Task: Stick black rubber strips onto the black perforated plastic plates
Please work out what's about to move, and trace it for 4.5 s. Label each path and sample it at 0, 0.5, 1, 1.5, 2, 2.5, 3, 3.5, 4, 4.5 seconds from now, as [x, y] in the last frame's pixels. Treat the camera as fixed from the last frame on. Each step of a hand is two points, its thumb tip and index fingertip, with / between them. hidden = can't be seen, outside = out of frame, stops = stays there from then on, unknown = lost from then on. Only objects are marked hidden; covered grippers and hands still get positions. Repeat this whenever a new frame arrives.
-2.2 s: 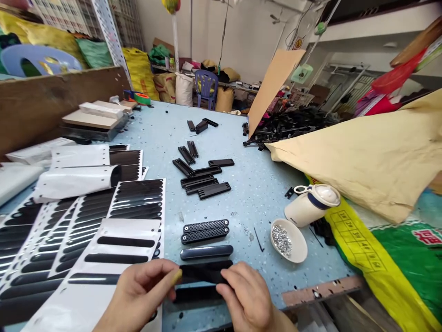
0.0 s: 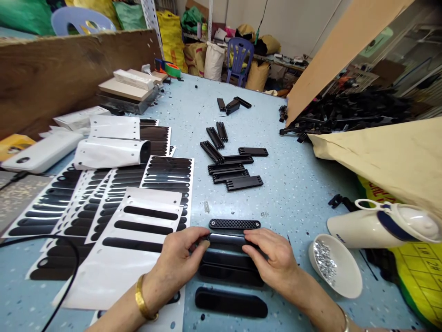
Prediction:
black rubber strip: [227, 239] [226, 238] [230, 237] [230, 238] [236, 238] [233, 237] [233, 238] [229, 237] [227, 237] [222, 237]
black perforated plastic plate: [227, 245] [226, 244] [230, 244] [230, 243] [236, 244] [233, 241] [233, 242] [229, 241] [227, 241] [222, 241]
left hand: [207, 239]/[213, 235] [207, 240]/[213, 236] [209, 241]/[217, 236] [211, 240]/[218, 239] [210, 240]/[217, 237] [209, 240]/[216, 238] [210, 239]/[217, 243] [210, 239]/[217, 246] stops
right hand: [248, 244]/[241, 238] [246, 243]/[240, 239] [246, 241]/[241, 238] [246, 241]/[239, 236] [266, 239]/[259, 237] [249, 242]/[252, 237] [253, 234]/[254, 245] [243, 235]/[248, 241] [243, 233]/[244, 243] [231, 230]/[236, 242]

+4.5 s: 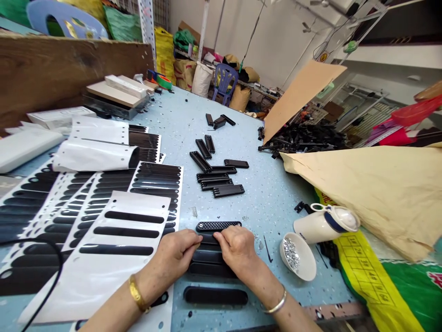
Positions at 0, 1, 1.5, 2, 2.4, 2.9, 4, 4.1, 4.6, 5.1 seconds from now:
black rubber strip: [210, 239] [220, 246] stops
black rubber strip: [126, 231] [126, 231] [126, 231] [112, 313] [124, 301] [121, 285] [195, 293] [199, 293] [208, 270] [233, 233]
black perforated plastic plate: [210, 243] [220, 248] stops
white backing sheet with few strips: [113, 255] [113, 255] [100, 272] outside outside outside [72, 246] stops
left hand: [199, 240]/[205, 248] [190, 238]/[194, 232] [45, 269]/[43, 270] outside outside outside [195, 277]/[187, 293] [205, 280]/[196, 291] [204, 256]/[198, 266] [203, 234]/[198, 238]
right hand: [218, 232]/[222, 244] [216, 261]/[211, 270] outside unknown

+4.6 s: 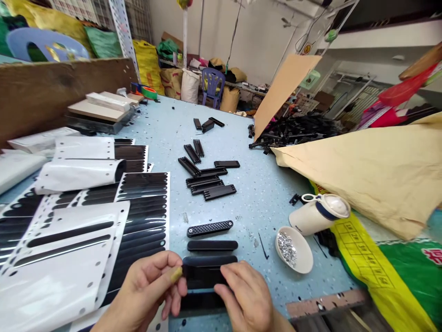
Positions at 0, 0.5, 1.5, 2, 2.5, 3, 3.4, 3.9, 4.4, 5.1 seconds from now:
black rubber strip: [204, 276] [230, 235] [212, 233] [209, 233] [206, 233] [206, 233] [208, 233] [209, 232] [214, 230] [222, 240]
black perforated plastic plate: [210, 229] [210, 229] [211, 235] [209, 236] [206, 237] [206, 236] [208, 236] [209, 235] [214, 233] [222, 242]
left hand: [187, 262]/[184, 274] [190, 241]/[188, 245] [189, 234]/[193, 229] [188, 234]/[193, 229] [189, 234]/[193, 229] [189, 234]/[193, 229] [190, 236]/[197, 232] [190, 235]/[196, 233] [191, 234]/[196, 231] [208, 242]/[218, 241]
right hand: [227, 285]/[220, 272] [237, 241]/[234, 237] [229, 233]/[225, 229] [222, 232]/[217, 229] [219, 233]/[215, 231] [218, 232]/[214, 231] [218, 232]/[214, 229] [220, 235]/[216, 226] [237, 217]/[233, 218] [236, 246]/[228, 237]

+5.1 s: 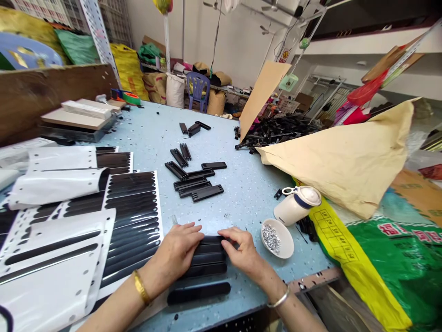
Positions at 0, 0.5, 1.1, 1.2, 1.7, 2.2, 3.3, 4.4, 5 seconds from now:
black rubber strip: [209, 247] [209, 249] [207, 251] [205, 250] [200, 252] [201, 251] [198, 247] [197, 244] hidden
black rubber strip: [211, 239] [211, 240] [206, 241] [206, 241] [202, 243] [203, 243] [196, 236] [197, 227] hidden
black perforated plastic plate: [211, 240] [210, 241] [206, 241] [205, 240] [201, 242] [202, 244] [197, 239] [198, 230] [200, 230]
black perforated plastic plate: [209, 248] [209, 250] [207, 252] [206, 252] [200, 253] [201, 252] [198, 247] [197, 243] [198, 242]
black perforated plastic plate: [207, 258] [208, 259] [206, 262] [205, 262] [199, 263] [200, 263] [200, 260] [201, 256] [201, 256]
black perforated plastic plate: [204, 269] [207, 269] [205, 273] [204, 274] [199, 276] [201, 274] [198, 274] [195, 272] [195, 272]
black perforated plastic plate: [199, 293] [199, 293] [204, 288] [203, 289] [200, 291] [202, 286] [199, 284] [200, 293] [200, 293]
left hand: [196, 240]/[206, 239] [201, 246]/[211, 241] [198, 259]/[209, 244] [196, 255]/[207, 241] [161, 297]/[188, 243] [163, 296]/[187, 240] [180, 239]/[167, 258] [178, 239]/[181, 242] [176, 231]/[177, 240]
right hand: [223, 242]/[215, 234] [219, 249]/[214, 239] [214, 248]/[204, 241] [216, 246]/[206, 240] [218, 309]/[221, 242] [222, 300]/[221, 241] [212, 223]/[224, 255] [219, 226]/[211, 217] [231, 232]/[225, 233]

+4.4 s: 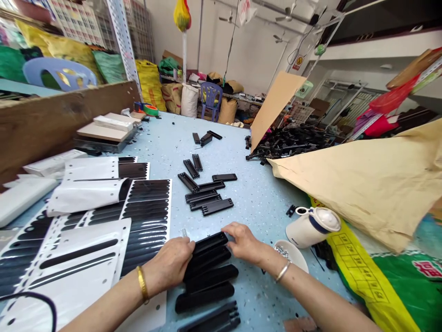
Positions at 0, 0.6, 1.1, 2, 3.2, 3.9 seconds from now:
black perforated plastic plate: [211, 278] [211, 278] [211, 278] [209, 274] [209, 267] [209, 267]
black perforated plastic plate: [204, 297] [204, 297] [204, 297] [210, 289] [210, 279] [210, 279]
left hand: [189, 256]/[192, 259] [188, 248]/[188, 257] [181, 273]/[191, 269] [179, 300]/[181, 302] [178, 288]/[180, 270] [162, 299]/[170, 265]
right hand: [229, 243]/[222, 233] [241, 252]/[235, 252] [233, 264]/[226, 259] [233, 292]/[230, 270] [247, 272]/[242, 266] [235, 252]/[234, 245]

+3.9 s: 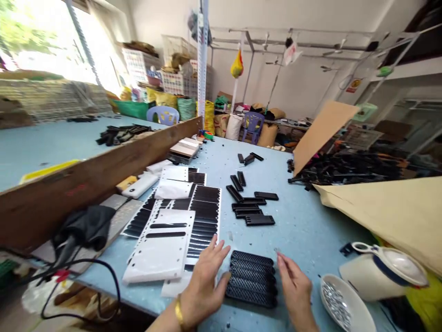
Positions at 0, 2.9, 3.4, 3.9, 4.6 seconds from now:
white backing sheet with few strips: [162, 244] [148, 198] [160, 201] stops
sheet full of black rubber strips: [202, 231] hidden [175, 276] [194, 294] [196, 280]
left hand: [220, 271]/[228, 247] [128, 226]/[146, 209] [156, 281]/[151, 287] outside outside

